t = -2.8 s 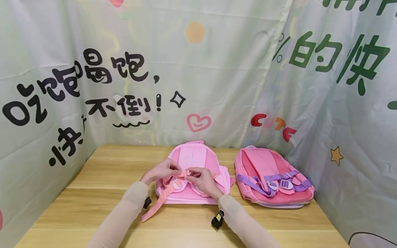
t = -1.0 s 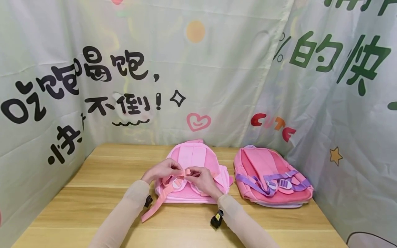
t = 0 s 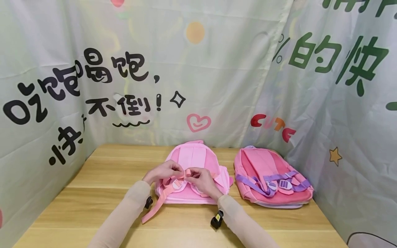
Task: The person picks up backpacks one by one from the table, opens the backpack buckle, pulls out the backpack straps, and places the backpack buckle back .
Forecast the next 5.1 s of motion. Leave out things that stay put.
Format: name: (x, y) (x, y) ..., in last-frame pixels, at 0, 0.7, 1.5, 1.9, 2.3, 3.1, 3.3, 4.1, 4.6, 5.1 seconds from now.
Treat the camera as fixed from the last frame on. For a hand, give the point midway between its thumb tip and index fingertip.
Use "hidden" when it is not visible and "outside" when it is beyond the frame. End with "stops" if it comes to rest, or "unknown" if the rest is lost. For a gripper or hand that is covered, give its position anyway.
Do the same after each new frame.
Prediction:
right hand: (188, 177) (188, 178) (188, 178) (188, 176) (189, 174) (189, 171) (191, 170) stops

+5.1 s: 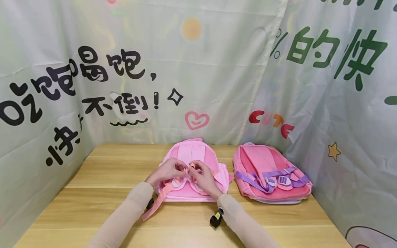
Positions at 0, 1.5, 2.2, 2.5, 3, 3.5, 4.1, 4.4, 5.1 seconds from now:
right hand: (192, 167) (193, 171) (193, 172) (194, 171) (197, 171) (197, 168) (199, 163) (200, 165) (202, 162)

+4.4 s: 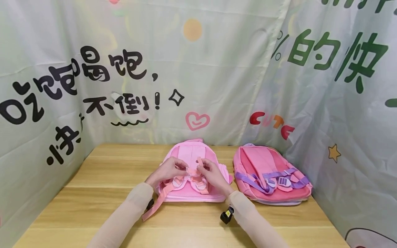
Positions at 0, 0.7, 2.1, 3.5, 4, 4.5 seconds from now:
right hand: (200, 165) (202, 163) (194, 175) (204, 170) (208, 168) (213, 167)

